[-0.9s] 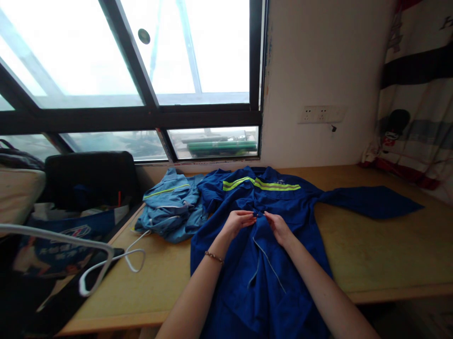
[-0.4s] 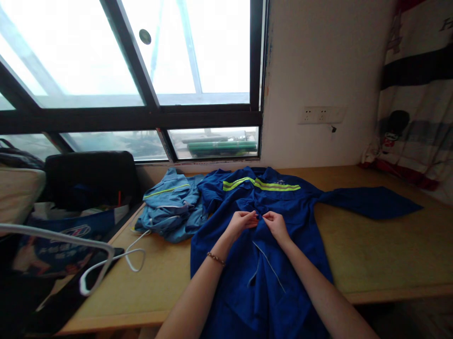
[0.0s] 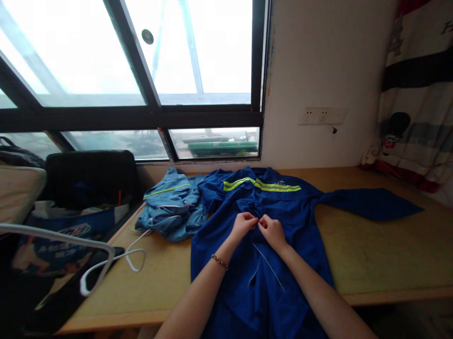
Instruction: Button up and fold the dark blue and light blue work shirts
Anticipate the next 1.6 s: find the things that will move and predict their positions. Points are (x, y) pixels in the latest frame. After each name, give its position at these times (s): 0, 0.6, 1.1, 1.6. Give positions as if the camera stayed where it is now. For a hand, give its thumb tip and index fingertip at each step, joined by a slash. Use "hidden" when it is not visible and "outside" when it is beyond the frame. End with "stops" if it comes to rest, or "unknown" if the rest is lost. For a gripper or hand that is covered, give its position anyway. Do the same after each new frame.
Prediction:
left hand: (260, 219)/(257, 221) (255, 215)/(254, 215) (255, 216)/(254, 215) (256, 217)/(252, 212)
right hand: (260, 223)/(260, 225) (261, 217)/(259, 214) stops

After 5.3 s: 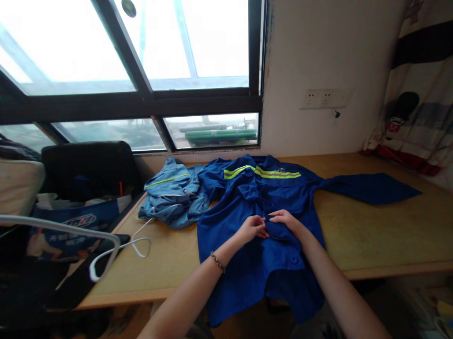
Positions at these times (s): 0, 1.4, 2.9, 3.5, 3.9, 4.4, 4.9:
left hand: (271, 227)/(267, 226) (262, 216)/(260, 217) (265, 219)/(264, 221) (260, 216)/(258, 215) (258, 215)/(253, 211) (258, 216)/(252, 208) (254, 211)/(249, 207)

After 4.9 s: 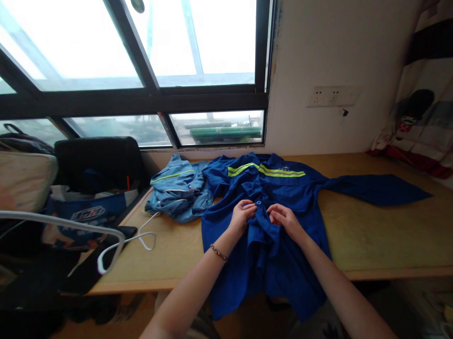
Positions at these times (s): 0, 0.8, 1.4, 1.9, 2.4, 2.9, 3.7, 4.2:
left hand: (258, 208)/(252, 203) (255, 207)/(251, 204) (265, 247)/(265, 238) (262, 239)/(260, 236) (260, 219)/(258, 219) (262, 221)/(259, 221) (266, 220)/(263, 220) (265, 217)/(263, 219)
right hand: (271, 214)/(266, 212) (276, 211)/(276, 208) (278, 208)/(273, 206) (278, 208)/(274, 203) (277, 208)/(272, 207) (271, 222)/(264, 220) (266, 220)/(265, 221) (266, 220)/(268, 222)

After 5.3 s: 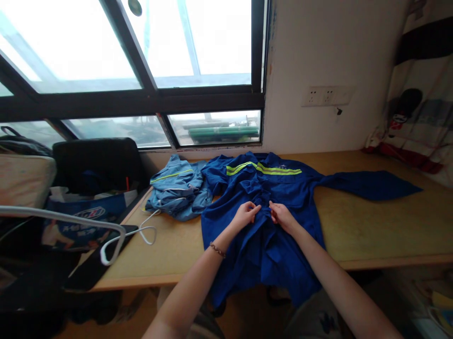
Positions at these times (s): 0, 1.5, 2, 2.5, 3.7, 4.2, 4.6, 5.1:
dark blue work shirt: (263, 220) hidden (286, 229) (284, 224) (285, 224) (288, 224) (292, 224) (289, 229)

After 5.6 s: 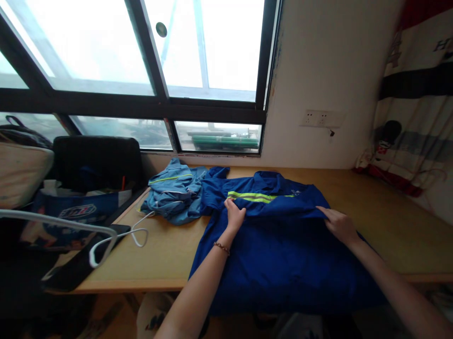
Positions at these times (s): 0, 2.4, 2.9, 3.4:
left hand: (243, 207)/(237, 197) (237, 197)/(241, 199) (231, 197)/(232, 193) (232, 202)/(226, 194)

